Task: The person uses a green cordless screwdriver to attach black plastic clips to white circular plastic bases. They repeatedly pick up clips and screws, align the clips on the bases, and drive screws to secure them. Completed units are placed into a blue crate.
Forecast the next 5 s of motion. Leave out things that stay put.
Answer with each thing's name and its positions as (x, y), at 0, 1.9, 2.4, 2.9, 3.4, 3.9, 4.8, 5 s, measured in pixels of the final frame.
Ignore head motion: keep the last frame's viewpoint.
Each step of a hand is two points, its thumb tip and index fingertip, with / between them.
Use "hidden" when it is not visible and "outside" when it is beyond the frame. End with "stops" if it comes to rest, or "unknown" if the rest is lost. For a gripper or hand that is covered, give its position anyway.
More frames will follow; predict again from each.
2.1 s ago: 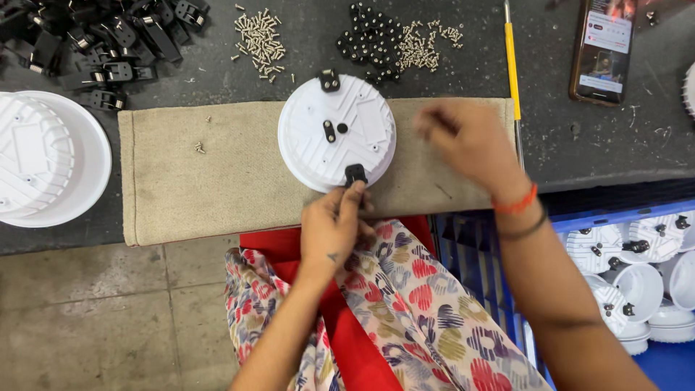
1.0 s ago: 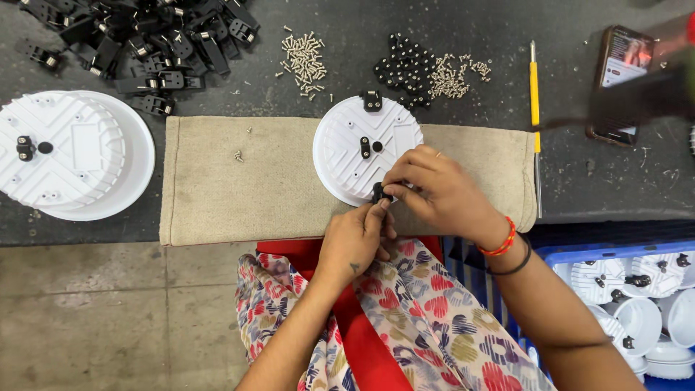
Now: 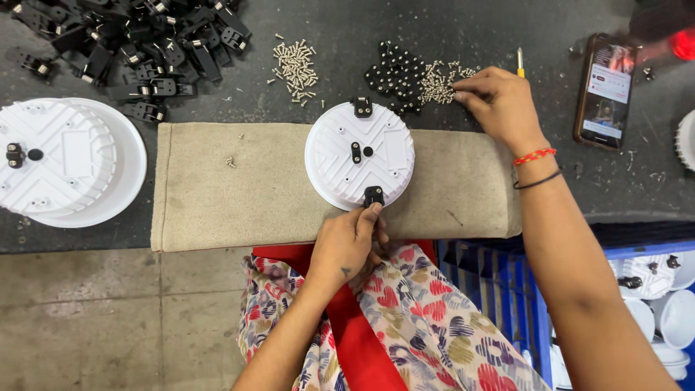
green electric screwdriver: hidden hidden (600, 73) (538, 143) (538, 148) (539, 167) (532, 151) (530, 152)
small silver screw: (453, 90) (370, 186) (370, 186) (370, 186) (370, 186) (370, 186) hidden hidden
right hand: (462, 94)/(459, 86) (483, 180)/(490, 156) (546, 65)/(586, 33) (455, 143)/(485, 128) (458, 148)/(492, 128) (427, 163)/(458, 148) (433, 154)/(463, 134) (429, 154)/(458, 134)

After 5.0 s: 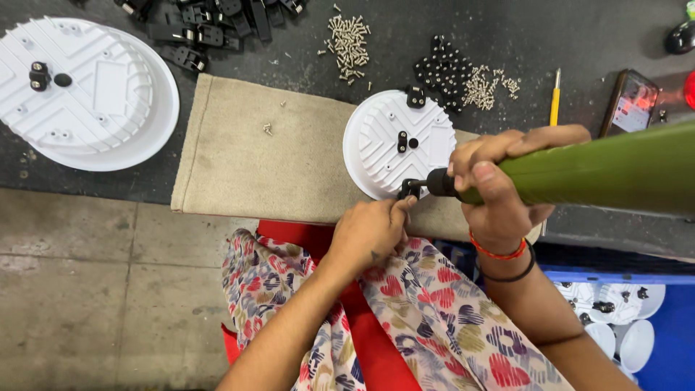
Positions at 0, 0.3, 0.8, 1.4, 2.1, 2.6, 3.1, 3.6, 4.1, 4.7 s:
white circular plastic base: (400, 144) (400, 144) (398, 170) (512, 242) (653, 216) outside hidden hidden hidden hidden
white circular plastic base: hidden hidden hidden outside outside outside (358, 190) (384, 184) (398, 194) (402, 190)
green electric screwdriver: (570, 174) (567, 146) (669, 162) outside outside outside (678, 144) (645, 190) (606, 179) (601, 176)
black plastic spring clip: (410, 190) (408, 188) (390, 201) (468, 261) hidden hidden hidden hidden hidden hidden
left hand: (410, 200)/(403, 232) (407, 198)/(401, 228) (399, 227)/(386, 245) (427, 307)/(416, 308) outside outside (342, 253)/(340, 244) (393, 231)/(397, 170) (412, 251)/(396, 196) (419, 249)/(399, 196)
right hand: (488, 160)/(526, 144) (485, 150)/(517, 134) (584, 203)/(561, 153) (555, 257)/(547, 232) unknown

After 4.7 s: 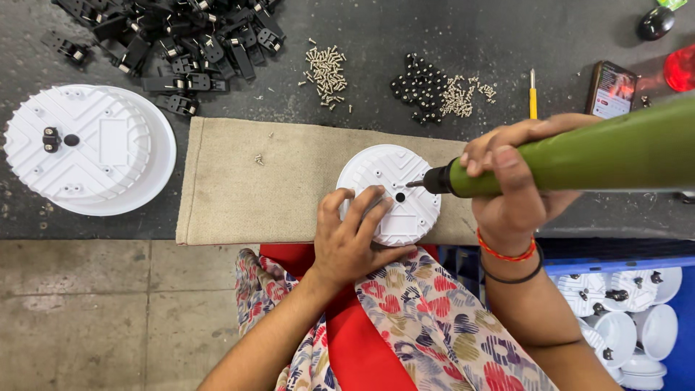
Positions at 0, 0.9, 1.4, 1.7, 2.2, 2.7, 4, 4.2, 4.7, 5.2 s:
white circular plastic base: (389, 195) (389, 195) (389, 195) (389, 195) (379, 185) stops
green electric screwdriver: (570, 160) (552, 145) (548, 163) (548, 159) (577, 154) (588, 175) (589, 182) (581, 180) (570, 164) (552, 130)
small black cable clamp with screws: hidden hidden hidden hidden hidden hidden (380, 80) (381, 104) (384, 171) (384, 171)
left hand: (413, 248)/(387, 200) (414, 245)/(387, 200) (416, 248)/(388, 202) (415, 249)/(387, 203) (398, 228)/(373, 189) (223, 37)/(180, 24) (379, 72)/(378, 68) (378, 131)/(381, 122) (370, 186)/(381, 171) (368, 184)/(379, 175)
right hand: (506, 147)/(540, 132) (487, 135)/(529, 113) (500, 144)/(534, 128) (475, 144)/(516, 122) (565, 136)/(588, 124) (563, 164)/(584, 161) (551, 168)/(573, 162) (539, 169)/(567, 159) (529, 152)/(554, 140) (484, 120)/(508, 112)

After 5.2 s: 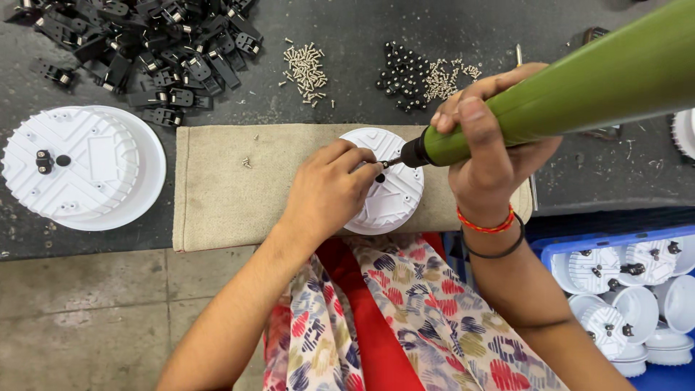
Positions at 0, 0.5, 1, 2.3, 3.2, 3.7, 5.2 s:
white circular plastic base: (371, 180) (371, 180) (371, 180) (371, 179) (361, 176) stops
green electric screwdriver: (548, 103) (542, 101) (539, 100) (524, 90) (566, 156) (565, 164) (597, 150)
left hand: (366, 178)/(376, 168) (367, 174)/(375, 171) (364, 169)/(369, 154) (361, 176)/(355, 148) (413, 203)/(393, 138) (413, 202)/(393, 140) (253, 80)/(234, 54)
right hand: (474, 99)/(498, 89) (459, 104)/(491, 87) (461, 102)/(493, 86) (457, 96)/(488, 74) (493, 151)/(525, 135) (485, 158)/(518, 143) (566, 135)/(592, 127)

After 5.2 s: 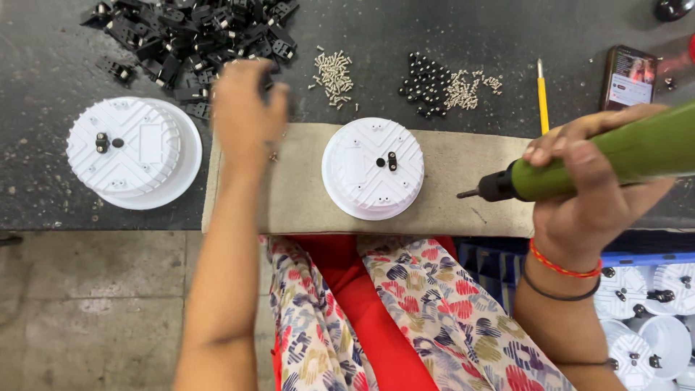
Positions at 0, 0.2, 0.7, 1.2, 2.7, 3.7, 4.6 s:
green electric screwdriver: (608, 157) (611, 161) (595, 143) (561, 126) (540, 110) (644, 134) hidden
black plastic spring clip: hidden (238, 72) (397, 184) (399, 180) (407, 178) (406, 217) hidden
left hand: (286, 84)/(271, 61) (256, 76)/(227, 42) (390, 198)/(399, 159) (402, 191)/(397, 167) (414, 190)/(406, 165) (410, 237)/(408, 208) (391, 273)/(387, 265)
right hand: (578, 142)/(603, 136) (564, 151)/(591, 141) (546, 134)/(576, 117) (504, 125)/(531, 108) (473, 111)/(510, 85) (578, 176)/(550, 132) (387, 289)/(393, 276)

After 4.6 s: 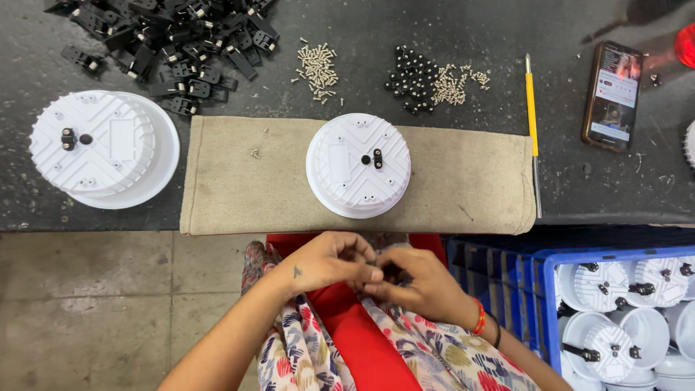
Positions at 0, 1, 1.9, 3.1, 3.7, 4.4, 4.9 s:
black plastic spring clip: hidden (367, 225) (366, 203) (382, 194) (386, 193) stops
small silver screw: hidden hidden hidden (460, 99) (458, 115) (393, 184) (393, 186)
left hand: (375, 273)/(372, 264) (378, 242)/(362, 218) (366, 207)/(356, 229) (384, 203)/(388, 222) (386, 202)/(388, 226) stops
right hand: (371, 290)/(377, 275) (375, 231)/(374, 241) (369, 217)/(362, 231) (463, 97)/(467, 94) (458, 110)/(462, 106) (410, 194)/(397, 181) (431, 180)/(420, 169)

